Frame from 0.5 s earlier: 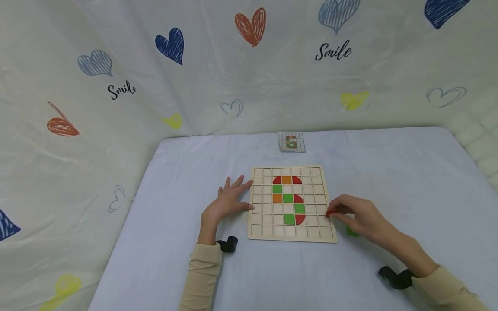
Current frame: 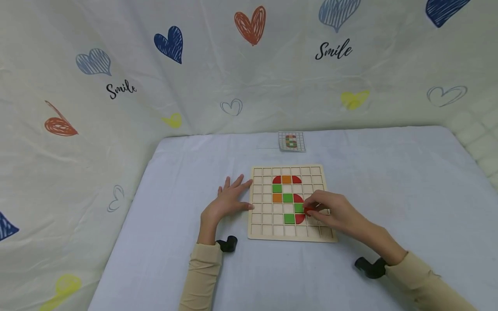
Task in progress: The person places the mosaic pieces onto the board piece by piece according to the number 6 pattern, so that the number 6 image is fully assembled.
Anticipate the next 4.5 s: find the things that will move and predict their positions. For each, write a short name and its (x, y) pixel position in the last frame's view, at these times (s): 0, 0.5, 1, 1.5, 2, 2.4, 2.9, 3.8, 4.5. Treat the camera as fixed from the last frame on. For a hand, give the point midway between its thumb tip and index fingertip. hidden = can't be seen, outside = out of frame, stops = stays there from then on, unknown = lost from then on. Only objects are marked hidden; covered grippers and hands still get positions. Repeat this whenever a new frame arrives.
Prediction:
red quarter-circle mosaic piece: (309, 209) (291, 209) (280, 216) stops
right hand: (313, 213) (295, 213) (283, 215) (280, 220) (282, 219) (286, 219) (303, 218) (354, 228) (353, 227)

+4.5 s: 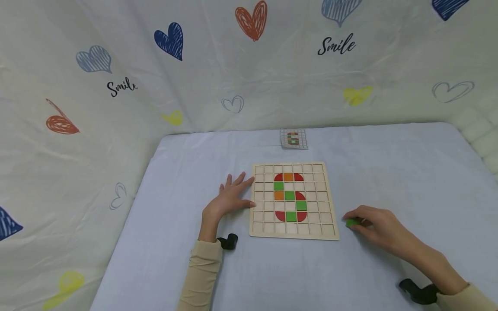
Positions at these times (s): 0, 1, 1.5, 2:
green square mosaic piece: (352, 223) (332, 213) (313, 208) (293, 205)
right hand: (356, 225) (341, 216) (322, 211) (303, 207)

